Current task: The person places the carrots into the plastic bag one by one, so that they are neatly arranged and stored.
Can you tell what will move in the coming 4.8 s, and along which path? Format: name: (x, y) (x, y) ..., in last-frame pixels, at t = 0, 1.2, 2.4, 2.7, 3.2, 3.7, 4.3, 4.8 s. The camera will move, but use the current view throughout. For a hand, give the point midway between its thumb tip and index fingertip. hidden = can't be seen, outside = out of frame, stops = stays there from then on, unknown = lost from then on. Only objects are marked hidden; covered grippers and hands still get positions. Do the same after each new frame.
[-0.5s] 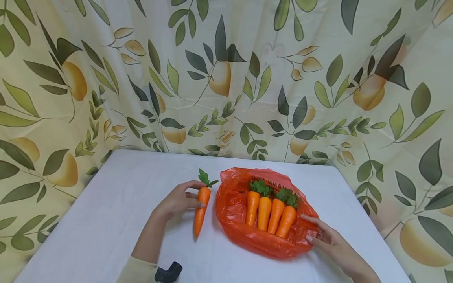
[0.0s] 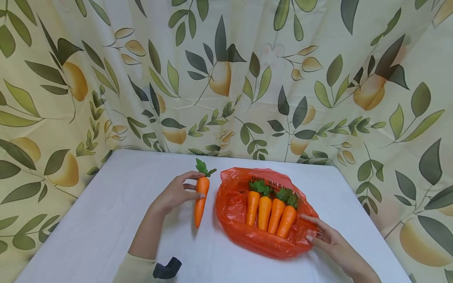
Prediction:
orange carrot with green leaves: (201, 197) (214, 186) (238, 187) (246, 187) (258, 192) (267, 197) (268, 198) (262, 197)
left hand: (213, 186) (226, 175) (250, 176) (258, 177) (271, 183) (279, 187) (280, 187) (273, 186)

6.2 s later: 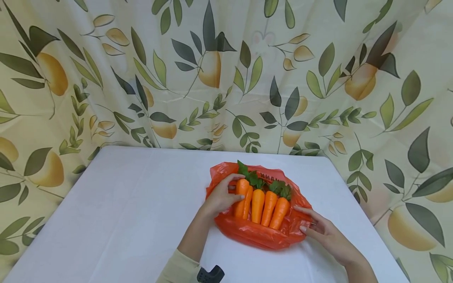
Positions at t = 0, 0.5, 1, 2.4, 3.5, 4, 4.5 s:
orange carrot with green leaves: (241, 195) (237, 195) (234, 195) (234, 197) stops
left hand: (252, 186) (248, 186) (246, 186) (244, 190) (245, 188) (247, 187) (252, 182)

